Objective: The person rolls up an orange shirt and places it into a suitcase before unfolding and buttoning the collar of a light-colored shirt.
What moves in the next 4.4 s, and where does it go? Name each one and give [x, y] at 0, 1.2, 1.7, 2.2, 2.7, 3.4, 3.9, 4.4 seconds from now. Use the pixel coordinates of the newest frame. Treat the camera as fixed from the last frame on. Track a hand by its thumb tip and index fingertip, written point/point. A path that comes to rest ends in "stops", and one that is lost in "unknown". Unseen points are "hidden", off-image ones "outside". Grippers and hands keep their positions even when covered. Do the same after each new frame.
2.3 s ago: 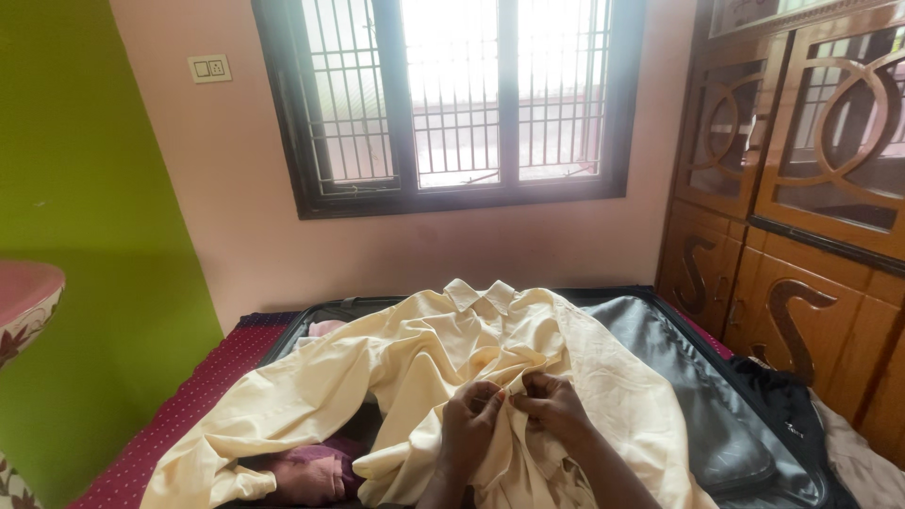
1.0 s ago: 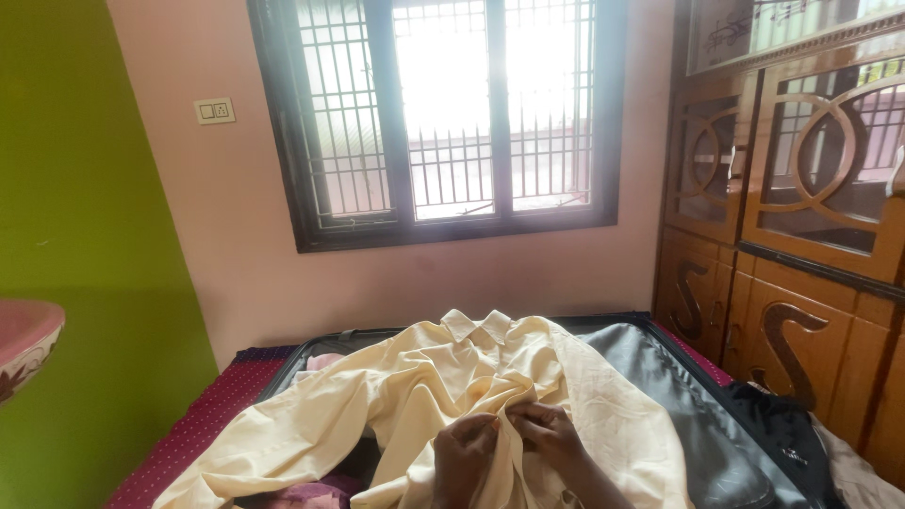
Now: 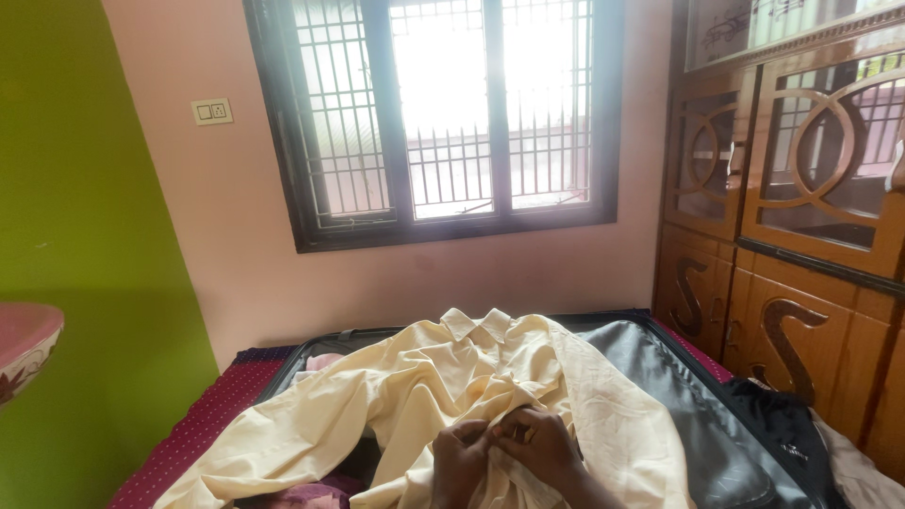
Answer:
cream long-sleeved collared shirt: [474, 396] [475, 392] [474, 401] [475, 398] [474, 395] [470, 404] [472, 414] [472, 421]
left hand: [496, 430]/[492, 423] [485, 425]/[472, 410] [490, 423]/[471, 405] [489, 428]/[463, 406] [499, 430]/[490, 408] [494, 426]/[489, 430] stops
right hand: [496, 439]/[501, 429] [493, 443]/[497, 432] [499, 439]/[503, 423] [499, 440]/[501, 423] [506, 428]/[501, 419] [512, 418]/[515, 399] [509, 444]/[502, 432] [525, 411]/[515, 415]

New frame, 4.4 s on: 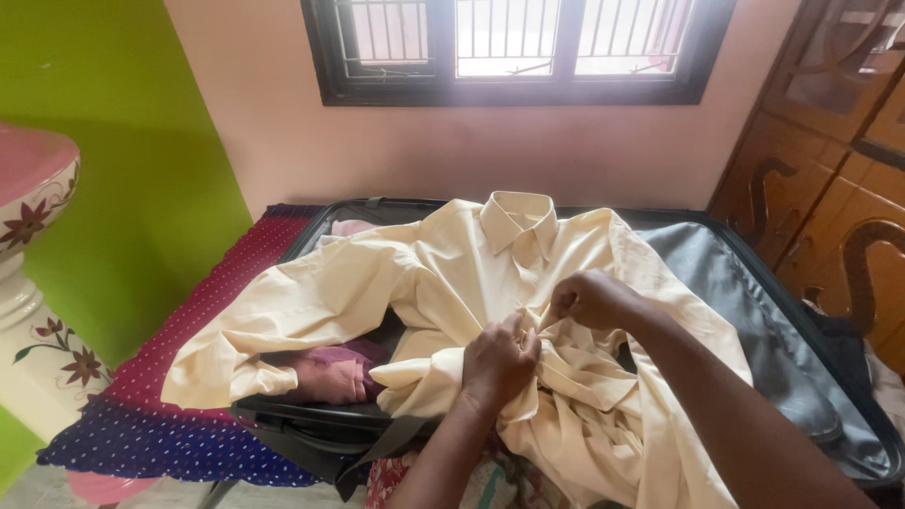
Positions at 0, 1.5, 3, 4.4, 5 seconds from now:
cream long-sleeved collared shirt: [509, 308] [515, 319] [534, 246] [534, 140] [532, 140]
left hand: [534, 330]/[522, 321] [443, 231]/[440, 222] [382, 117]/[379, 116] outside outside
right hand: [568, 306]/[556, 308] [609, 227]/[618, 220] [744, 96]/[752, 91] outside outside

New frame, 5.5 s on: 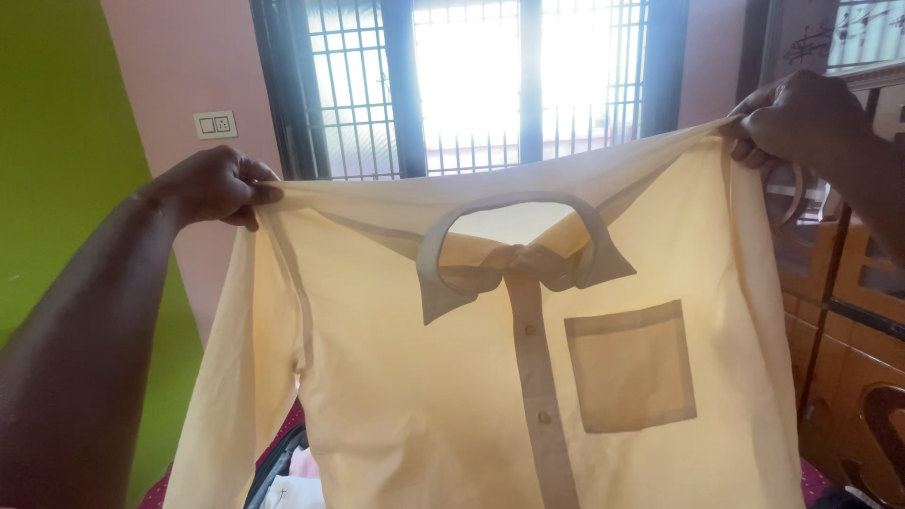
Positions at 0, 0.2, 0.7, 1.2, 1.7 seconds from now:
cream long-sleeved collared shirt: [502, 361] [494, 354] [513, 390] [508, 360] [445, 370]
left hand: [277, 190]/[277, 190] [272, 176]/[268, 169] [433, 153]/[438, 144] [488, 172]/[491, 165] [421, 132]/[415, 134]
right hand: [739, 122]/[738, 120] [726, 122]/[729, 121] [603, 125]/[580, 114] [514, 145]/[512, 107] [437, 254]/[475, 168]

